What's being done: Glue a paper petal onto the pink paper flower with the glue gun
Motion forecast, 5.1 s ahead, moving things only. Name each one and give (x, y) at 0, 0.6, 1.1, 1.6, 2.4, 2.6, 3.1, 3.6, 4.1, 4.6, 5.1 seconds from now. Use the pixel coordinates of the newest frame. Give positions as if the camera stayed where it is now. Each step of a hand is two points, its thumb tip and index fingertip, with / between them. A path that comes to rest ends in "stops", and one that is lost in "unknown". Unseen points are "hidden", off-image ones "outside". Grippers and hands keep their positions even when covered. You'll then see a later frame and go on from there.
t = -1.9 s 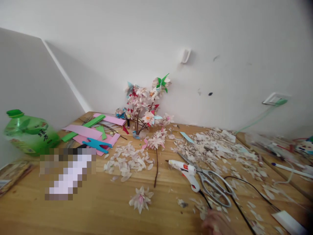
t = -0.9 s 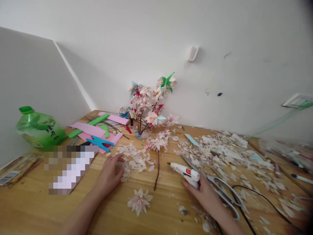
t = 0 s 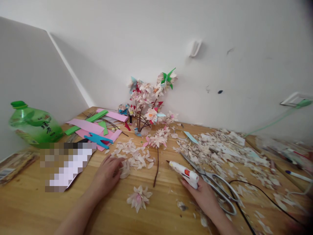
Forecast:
white hot glue gun: (186, 174) (192, 171) (178, 159) (178, 157) (173, 170) (183, 165) (181, 163) (182, 168) (183, 179) (179, 183) (177, 181)
small pale paper petal: hidden (119, 156) (154, 173) (163, 171) (158, 166) (160, 170) (160, 171) (150, 162) (147, 162) (149, 164) (150, 165)
left hand: (119, 169)/(126, 161) (122, 160)/(119, 155) (156, 179)/(155, 162) (162, 176)/(158, 158) (160, 168)/(152, 157) (158, 170)/(151, 157) (160, 171)/(152, 159) (150, 162)/(139, 155) (145, 161)/(135, 155) (147, 163)/(136, 156) (149, 164)/(138, 157)
right hand: (184, 179)/(183, 176) (186, 177)/(185, 173) (170, 173)/(171, 161) (165, 168)/(168, 159) (161, 173)/(166, 163) (166, 170)/(168, 165) (164, 170)/(168, 166) (172, 172)/(172, 172) (175, 184)/(176, 186) (171, 188)/(171, 190) (170, 189)/(170, 187)

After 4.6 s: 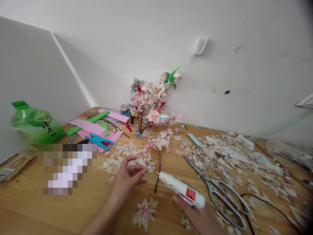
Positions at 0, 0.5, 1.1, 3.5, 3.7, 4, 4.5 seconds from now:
white hot glue gun: (181, 190) (180, 188) (179, 189) (195, 182) stops
pink paper flower head: (145, 213) (145, 213) (145, 213) (145, 213) (145, 213) (145, 213) (151, 205)
small pale paper petal: (150, 169) (150, 170) (150, 169) (141, 165) hidden hidden hidden
left hand: (148, 168)/(136, 160) (149, 169)/(138, 161) (149, 169)/(138, 160) (145, 170)/(136, 161) (150, 183)/(147, 170) (149, 182)/(149, 172) (148, 168)/(138, 164)
right hand: (174, 197)/(174, 198) (172, 197)/(172, 194) (173, 196)/(174, 190) unknown

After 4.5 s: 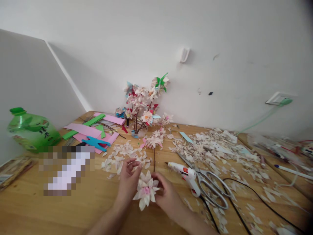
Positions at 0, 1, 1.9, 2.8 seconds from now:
pink paper flower head: (146, 190) (161, 183) (160, 187) (160, 183)
left hand: (143, 163)/(135, 161) (149, 174)/(142, 166) (152, 184)/(146, 172) (137, 161)/(146, 168)
right hand: (148, 192)/(147, 180) (162, 177)/(158, 183) (158, 180)/(159, 191) (162, 179)/(160, 185)

